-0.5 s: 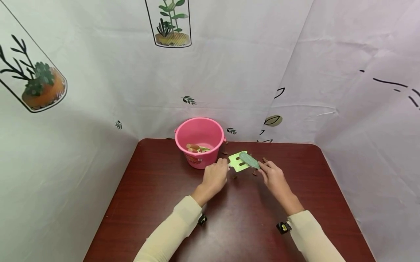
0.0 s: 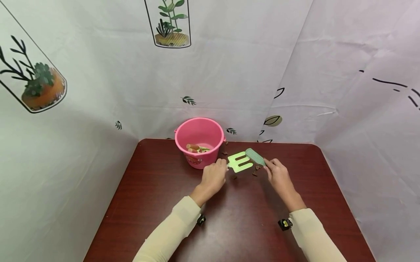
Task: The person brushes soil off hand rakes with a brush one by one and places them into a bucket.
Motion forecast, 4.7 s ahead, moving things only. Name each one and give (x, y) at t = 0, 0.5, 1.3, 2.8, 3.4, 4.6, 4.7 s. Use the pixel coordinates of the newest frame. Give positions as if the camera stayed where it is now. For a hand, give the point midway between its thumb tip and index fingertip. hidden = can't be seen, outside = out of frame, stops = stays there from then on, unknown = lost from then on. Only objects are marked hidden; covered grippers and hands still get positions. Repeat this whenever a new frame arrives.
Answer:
pale green cleaning brush: (261, 160) (261, 159) (256, 162) (261, 161) (250, 163) stops
right hand: (263, 164) (263, 163) (260, 166) (264, 164) (253, 167) stops

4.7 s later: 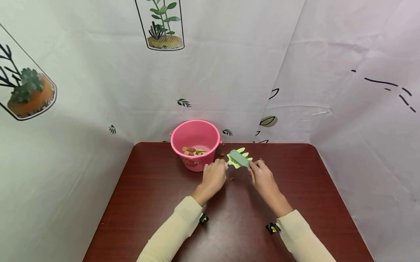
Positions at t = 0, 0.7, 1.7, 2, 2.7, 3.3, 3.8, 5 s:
pale green cleaning brush: (245, 162) (259, 159) (245, 163) (243, 165) (250, 161) (262, 160) (252, 162) (249, 162)
right hand: (247, 166) (261, 162) (247, 167) (245, 169) (253, 165) (265, 163) (255, 165) (252, 166)

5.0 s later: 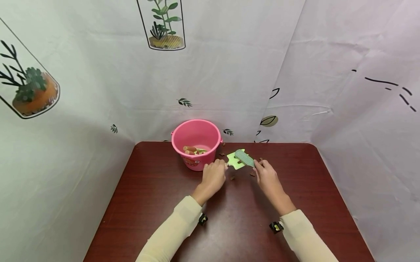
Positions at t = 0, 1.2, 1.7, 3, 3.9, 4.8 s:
light green hand rake with wooden handle: (231, 162) (228, 164) (231, 163) (225, 162) (198, 140) (202, 148)
pale green cleaning brush: (249, 162) (255, 161) (246, 165) (265, 162) (265, 169) (266, 173)
left hand: (222, 169) (218, 171) (222, 170) (216, 168) (190, 149) (195, 148)
right hand: (252, 165) (258, 164) (248, 168) (269, 167) (268, 173) (269, 178)

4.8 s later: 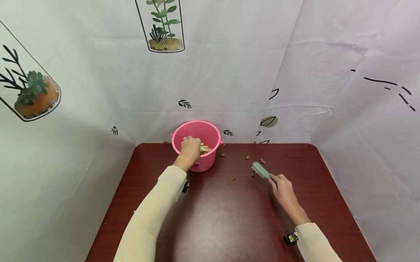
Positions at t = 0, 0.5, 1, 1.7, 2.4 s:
pale green cleaning brush: (266, 174) (269, 176) (271, 176) (272, 186) (272, 190)
left hand: (195, 149) (195, 149) (194, 148) (176, 144) (166, 168)
right hand: (269, 178) (273, 181) (275, 182) (275, 194) (274, 198)

